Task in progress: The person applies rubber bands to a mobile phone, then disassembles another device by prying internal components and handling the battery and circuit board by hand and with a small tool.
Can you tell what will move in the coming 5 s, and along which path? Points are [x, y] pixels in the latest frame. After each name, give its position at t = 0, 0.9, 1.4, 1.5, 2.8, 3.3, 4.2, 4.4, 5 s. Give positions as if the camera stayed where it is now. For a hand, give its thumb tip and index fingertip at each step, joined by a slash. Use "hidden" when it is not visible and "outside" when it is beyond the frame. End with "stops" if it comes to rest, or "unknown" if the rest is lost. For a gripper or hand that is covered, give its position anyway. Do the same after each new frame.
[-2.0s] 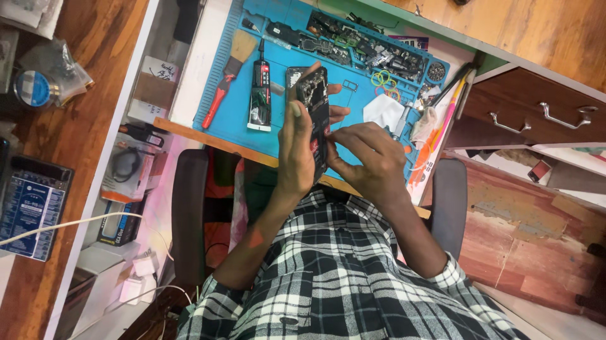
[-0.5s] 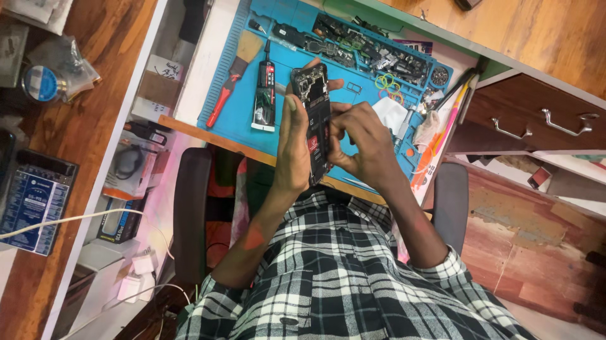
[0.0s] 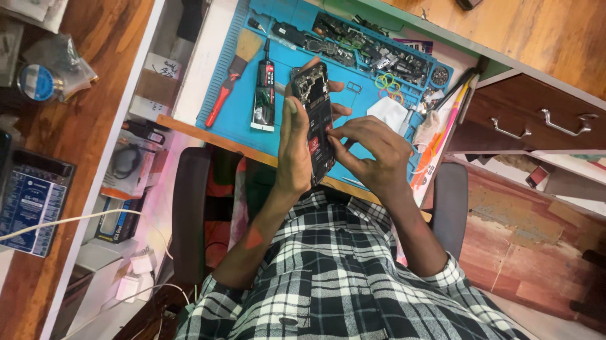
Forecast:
opened smartphone body with exposed circuit board: [316, 119] [321, 117] [314, 125] [314, 123] [354, 106] [354, 109] [354, 110] [347, 105] [350, 115]
black phone battery with red labels: [320, 138] [323, 137] [321, 142] [319, 141] [347, 114] [349, 115] [351, 117] [346, 114] [350, 127]
left hand: [285, 102]/[313, 64] [299, 112]/[319, 65] [280, 105]/[311, 60] [281, 102]/[302, 57] [339, 138]/[341, 124] [335, 130]/[337, 123] [346, 125]/[332, 100] [347, 130]/[341, 102] [345, 130]/[317, 100]
right hand: [331, 138]/[335, 128] [331, 140]/[336, 128] [344, 137]/[343, 120] [340, 149]/[338, 123] [332, 147]/[358, 121] [331, 152]/[360, 124] [337, 139]/[360, 118] [336, 144]/[357, 113] [364, 136]/[374, 119]

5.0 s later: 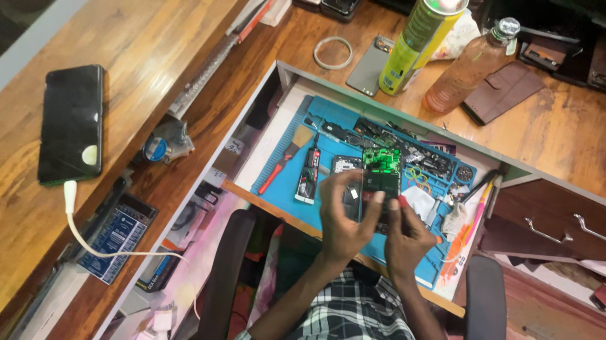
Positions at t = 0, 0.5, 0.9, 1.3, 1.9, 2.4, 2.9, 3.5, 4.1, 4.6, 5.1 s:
opened smartphone body with exposed circuit board: [381, 187] [356, 199] [347, 199] [353, 203] [356, 205] [353, 212] [355, 210] [318, 207] [353, 209] [395, 211] [399, 210]
black phone battery with red labels: [381, 196] [361, 211] [357, 218] [363, 219] [361, 216] [359, 226] [369, 233] [388, 222] [384, 216] stops
left hand: [378, 196]/[358, 172] [356, 185]/[383, 180] [362, 198]/[370, 185] [374, 198]/[370, 187] [376, 206]/[369, 169] [373, 200]/[374, 189] [368, 204]/[352, 190] [326, 190]/[329, 185] [355, 188]/[362, 178] [242, 9]/outside outside
right hand: [392, 206]/[399, 194] [379, 205]/[372, 190] [372, 199]/[374, 195] [377, 202]/[387, 194] [376, 205]/[373, 193] [377, 210]/[376, 207] [390, 218]/[392, 215] [401, 212]/[404, 207] [363, 221]/[353, 214] [405, 217]/[394, 216] [400, 218]/[394, 215]

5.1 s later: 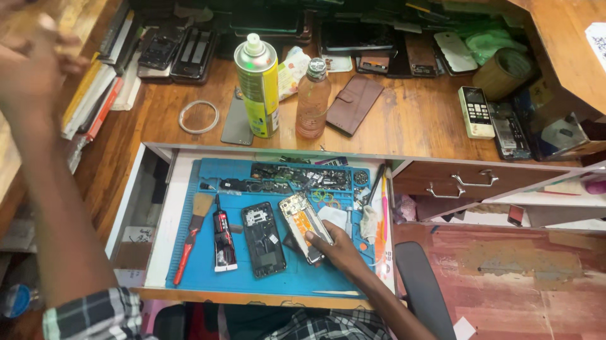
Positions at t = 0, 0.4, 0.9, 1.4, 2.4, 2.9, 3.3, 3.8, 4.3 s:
opened smartphone body with exposed circuit board: [305, 227] [302, 226] [301, 226] [295, 197] [278, 204] [267, 213] [246, 209] [224, 200] [229, 205]
left hand: [45, 44]/[42, 27] [16, 15]/[31, 15] [23, 25]/[40, 27] [201, 151]/[198, 139] [265, 207]/[252, 190] [254, 214]/[245, 203] [236, 211]/[224, 201] [214, 208]/[201, 196] [217, 208]/[202, 197]
right hand: [307, 235]/[305, 233] [303, 236]/[303, 232] [300, 237]/[302, 226] [303, 212]/[294, 194] [281, 231]/[282, 199] [273, 242]/[273, 212] [264, 247]/[273, 205] [252, 250]/[256, 229] [255, 237]/[259, 233]

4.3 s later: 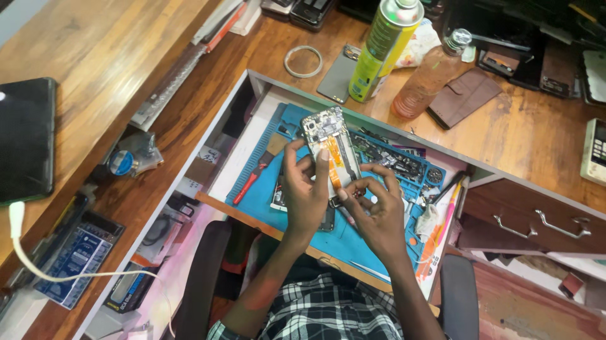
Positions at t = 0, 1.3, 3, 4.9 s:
opened smartphone body with exposed circuit board: [333, 156] [320, 192] [320, 197] [323, 191]
left hand: [326, 153]/[313, 139] [327, 212]/[300, 180] [326, 214]/[298, 184] [328, 208]/[300, 181]
right hand: [342, 195]/[346, 194] outside unknown

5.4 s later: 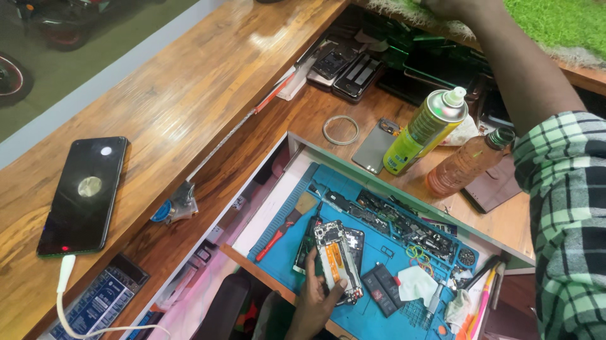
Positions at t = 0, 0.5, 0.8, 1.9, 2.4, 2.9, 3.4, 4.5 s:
opened smartphone body with exposed circuit board: [337, 262] [341, 262] [343, 269] [384, 291] [304, 262] [319, 271] [335, 294] [295, 283]
black phone battery with red labels: [383, 289] [383, 289] [383, 289] hidden [367, 286] [368, 286] [363, 265] [330, 238]
left hand: [343, 279]/[315, 248] [345, 283]/[319, 246] [348, 291]/[328, 249] [380, 317]/[365, 263] [308, 279]/[290, 243] [322, 286]/[303, 252] [341, 299]/[320, 264] [304, 281]/[290, 258]

